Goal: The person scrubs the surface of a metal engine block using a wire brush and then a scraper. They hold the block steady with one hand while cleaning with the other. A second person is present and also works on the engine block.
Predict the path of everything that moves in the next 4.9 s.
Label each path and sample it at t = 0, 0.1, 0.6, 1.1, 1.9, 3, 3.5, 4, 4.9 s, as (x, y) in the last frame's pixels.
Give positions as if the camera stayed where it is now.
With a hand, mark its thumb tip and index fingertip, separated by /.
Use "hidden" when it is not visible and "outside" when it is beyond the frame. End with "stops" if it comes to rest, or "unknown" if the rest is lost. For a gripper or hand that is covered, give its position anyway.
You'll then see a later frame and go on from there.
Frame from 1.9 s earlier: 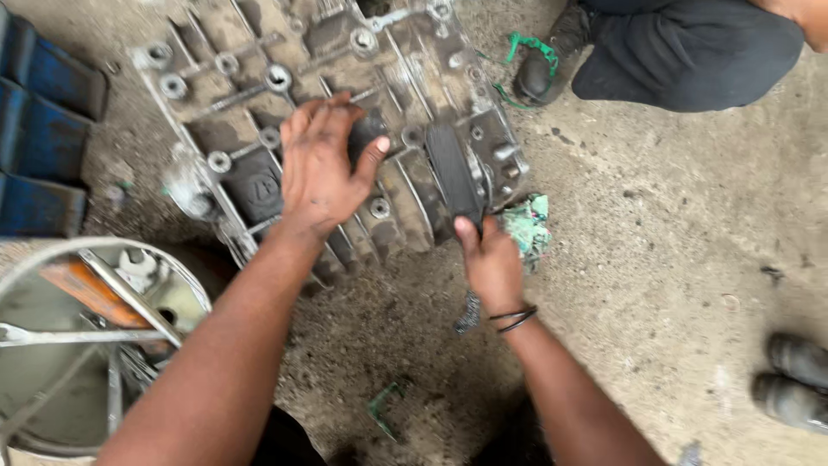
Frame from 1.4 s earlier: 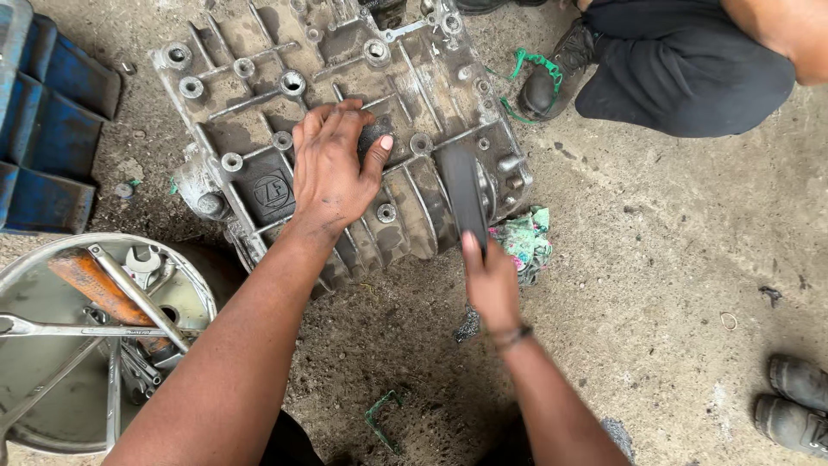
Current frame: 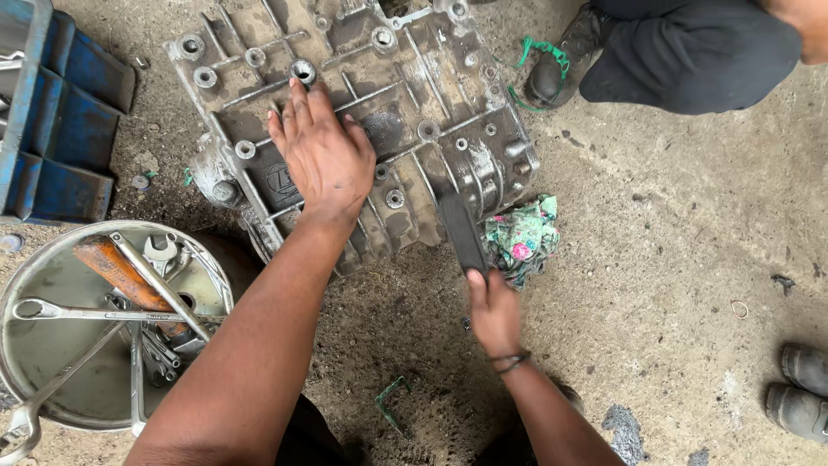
black-handled wire brush: (463, 237) (453, 205) (473, 261) (468, 238) (463, 265) (427, 177) (424, 193) (428, 211) (420, 188)
left hand: (341, 121)/(315, 90) (336, 122)/(311, 90) (334, 137)/(319, 109) (332, 130)/(327, 113) (326, 130)/(320, 115) (309, 124)/(313, 113) (274, 122)/(259, 101) (287, 128)/(269, 109) (298, 134)/(283, 136)
right hand: (475, 273)/(477, 288) (460, 238)/(460, 267) (478, 285)/(475, 305) (469, 264)/(459, 287) (464, 292)/(458, 305) (434, 225)/(440, 247) (428, 233)/(444, 251) (431, 244)/(446, 242) (425, 231)/(440, 239)

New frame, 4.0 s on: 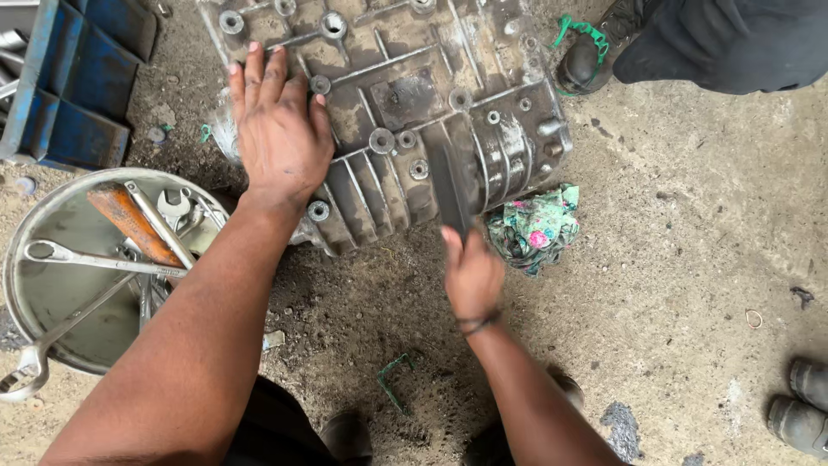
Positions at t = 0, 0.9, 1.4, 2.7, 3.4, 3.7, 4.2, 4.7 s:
black-handled wire brush: (450, 197) (445, 172) (456, 204) (469, 214) (446, 164) (467, 232) (469, 247) (461, 254)
left hand: (314, 95)/(296, 72) (325, 103)/(309, 103) (326, 96)/(308, 97) stops
right hand: (450, 232)/(465, 230) (446, 217)/(460, 227) (451, 240)/(466, 259) (471, 256)/(456, 258) (450, 218)/(463, 238) (459, 258)/(486, 258) (456, 264)/(484, 263) (458, 285)/(485, 284)

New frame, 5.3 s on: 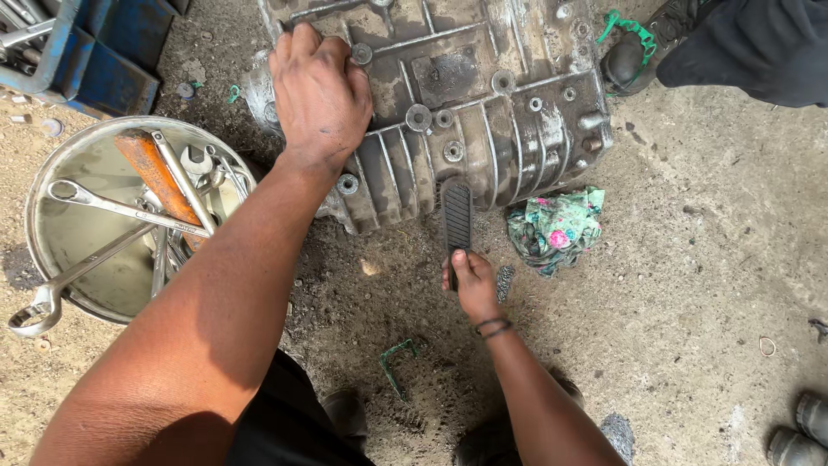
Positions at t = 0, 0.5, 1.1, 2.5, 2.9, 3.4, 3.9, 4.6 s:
black-handled wire brush: (457, 227) (447, 218) (443, 223) (447, 228) (455, 199) (447, 236) (462, 203) (453, 223)
right hand: (455, 245)/(446, 262) (450, 234)/(439, 255) (450, 242)/(440, 263) (450, 246)/(433, 265) (455, 231)/(434, 244) (444, 239)/(440, 258) (450, 218)/(433, 242) (450, 240)/(439, 261)

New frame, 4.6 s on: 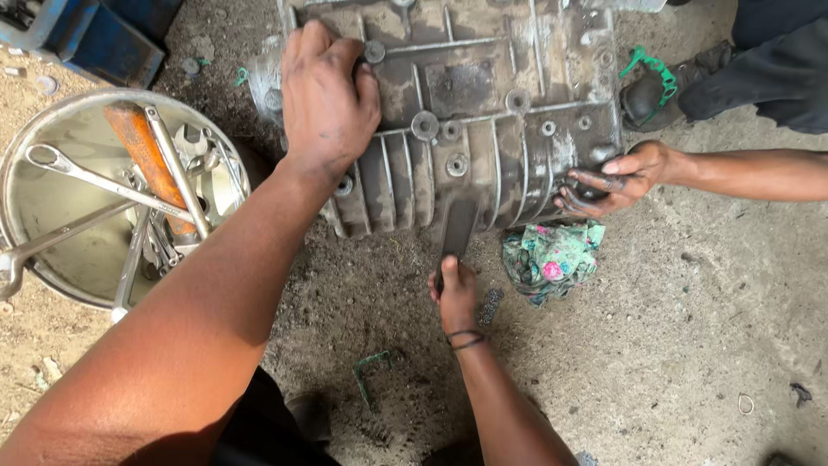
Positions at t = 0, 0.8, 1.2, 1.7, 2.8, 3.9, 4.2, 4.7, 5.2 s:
black-handled wire brush: (455, 237) (448, 229) (432, 195) (429, 232) (435, 193) (436, 238) (431, 201) (432, 243) (429, 231)
left hand: (359, 63)/(358, 46) (351, 64)/(352, 43) (349, 57)/(352, 42) (349, 55)/(348, 43) (356, 50)/(357, 39) (356, 60)/(353, 30) stops
right hand: (451, 254)/(436, 273) (435, 257)/(420, 269) (411, 239)/(409, 260) (414, 256)/(412, 275) (417, 241)/(414, 268) (425, 266)/(420, 276) (412, 239)/(411, 259) (416, 266)/(416, 295) (412, 261)/(404, 287)

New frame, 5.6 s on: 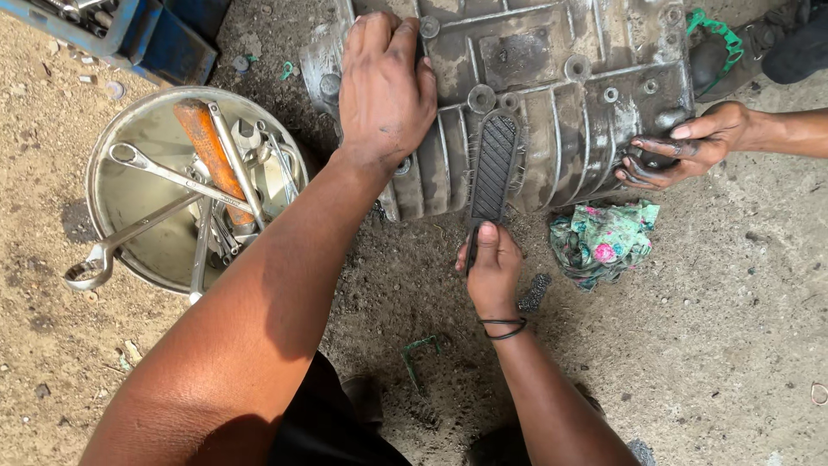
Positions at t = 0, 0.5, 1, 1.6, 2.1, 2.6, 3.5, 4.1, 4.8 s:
black-handled wire brush: (490, 181) (490, 153) (477, 209) (483, 216) (486, 237) (482, 198) (475, 205) (489, 152) (475, 202)
left hand: (422, 62)/(412, 16) (413, 56)/(410, 27) (409, 50)/(412, 30) (409, 62)/(410, 34) (411, 54)/(410, 36) (402, 49)/(403, 30) (406, 41)/(405, 22) (411, 39)/(409, 26) (409, 48)/(403, 37)
right hand: (488, 227)/(472, 245) (483, 217)/(475, 236) (473, 241)/(473, 257) (466, 247)/(464, 259) (471, 261)/(469, 275) (467, 237)/(468, 254) (463, 234)/(461, 251) (475, 211)/(467, 230) (462, 237)/(455, 259)

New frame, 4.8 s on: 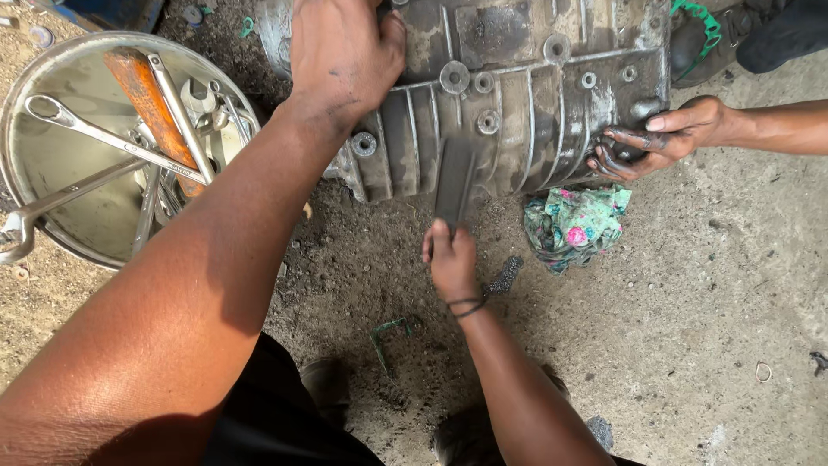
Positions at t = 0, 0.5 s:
black-handled wire brush: (452, 189) (465, 122)
right hand: (438, 224)/(430, 247) (444, 198)/(432, 222)

